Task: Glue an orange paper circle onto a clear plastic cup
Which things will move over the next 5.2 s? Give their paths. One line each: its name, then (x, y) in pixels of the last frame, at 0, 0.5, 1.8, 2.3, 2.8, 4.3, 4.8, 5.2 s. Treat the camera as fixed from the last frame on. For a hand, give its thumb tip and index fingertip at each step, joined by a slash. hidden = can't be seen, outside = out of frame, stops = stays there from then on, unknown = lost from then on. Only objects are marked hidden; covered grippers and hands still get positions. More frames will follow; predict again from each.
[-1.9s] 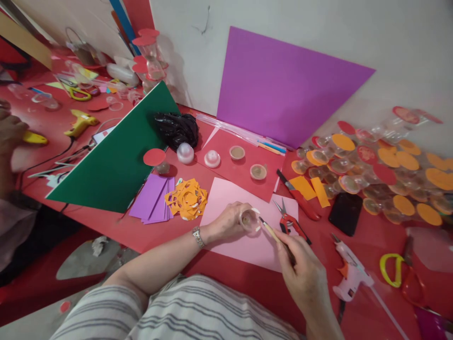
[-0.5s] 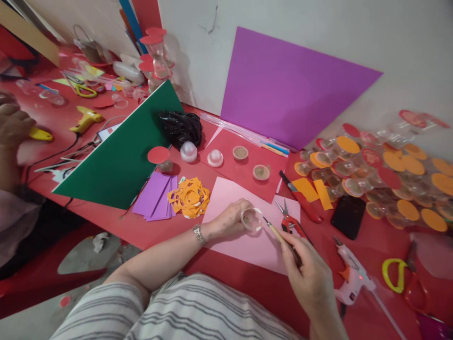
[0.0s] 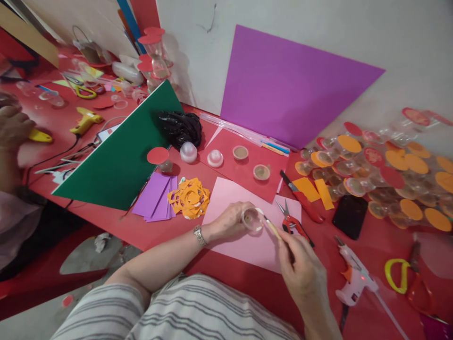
wooden-handled craft knife: (280, 239) (282, 242) (280, 237) (279, 236) (283, 239) (279, 236) (281, 234) (301, 232)
right hand: (284, 240)/(277, 229) (284, 243)/(275, 232) (283, 238)/(274, 228) (280, 237)/(272, 225) (289, 242)/(278, 231) (281, 238)/(271, 226) (283, 236)/(274, 228) (280, 231)/(283, 231)

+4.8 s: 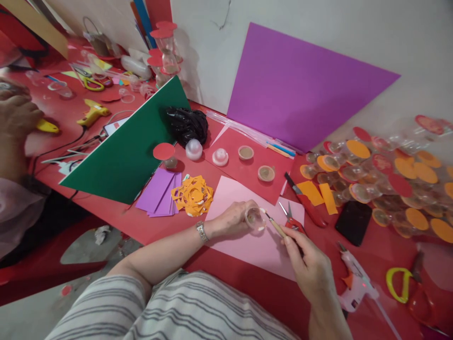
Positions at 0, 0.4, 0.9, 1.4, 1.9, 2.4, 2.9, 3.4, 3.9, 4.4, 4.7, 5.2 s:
wooden-handled craft knife: (285, 236) (305, 235) (284, 231) (281, 222) (294, 230) (285, 250) (284, 246) (285, 245) (284, 244) stops
left hand: (261, 226)/(256, 220) (259, 229)/(260, 222) (255, 228)/(260, 212) (259, 228)/(261, 217) (260, 228)/(259, 216) (266, 236)/(260, 219) (265, 231)/(262, 222) (263, 230)/(262, 222) stops
right hand: (287, 238)/(278, 230) (283, 233)/(286, 233) (271, 224)/(269, 227) (271, 220)/(271, 227) (293, 237)/(284, 223) (288, 254)/(281, 240) (287, 248)/(279, 235) (288, 247)/(279, 233) (287, 247)/(279, 233) (288, 245)/(280, 232) stops

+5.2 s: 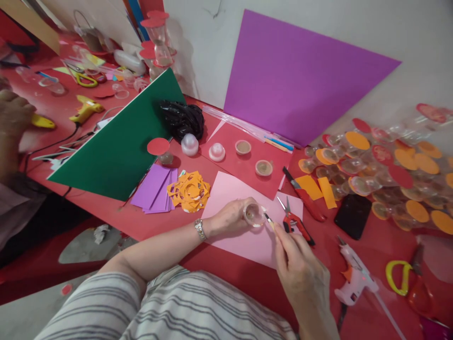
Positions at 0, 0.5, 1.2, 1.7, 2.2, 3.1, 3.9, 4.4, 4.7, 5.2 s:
wooden-handled craft knife: (279, 236) (283, 236) (279, 236) (282, 237) (279, 236) (281, 237) (279, 233) (286, 230) (290, 230) (268, 224)
right hand: (283, 238)/(275, 224) (288, 238)/(276, 228) (282, 237)/(273, 224) (284, 238)/(274, 225) (282, 238)/(273, 225) (284, 239)/(274, 229) (282, 234)/(273, 223) (287, 233)/(282, 227) (273, 225)/(272, 226) (265, 223)/(256, 222)

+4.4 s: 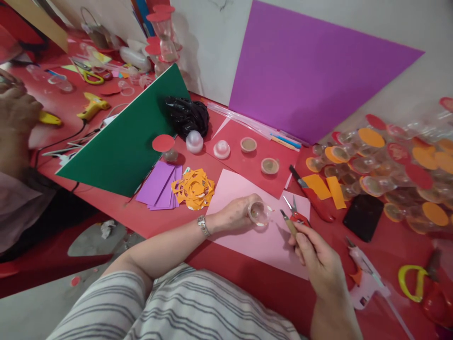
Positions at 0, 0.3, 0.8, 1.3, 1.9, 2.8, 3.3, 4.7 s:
wooden-handled craft knife: (292, 230) (297, 229) (274, 223) (275, 217) (274, 214) (285, 219) (282, 225) (277, 224)
right hand: (294, 232)/(288, 227) (279, 224)/(278, 225) (271, 222)/(262, 221) (268, 217)/(267, 221) (264, 216)/(265, 224) (261, 218)/(276, 224) (272, 217)/(271, 219) (271, 219)/(271, 219)

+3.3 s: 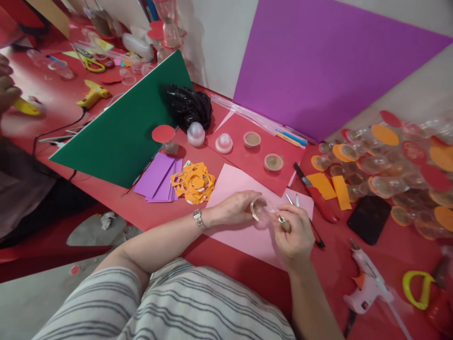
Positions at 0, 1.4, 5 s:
wooden-handled craft knife: (284, 223) (278, 222) (294, 258)
right hand: (273, 214)/(272, 217) (272, 217)/(272, 216) (283, 238)/(279, 233)

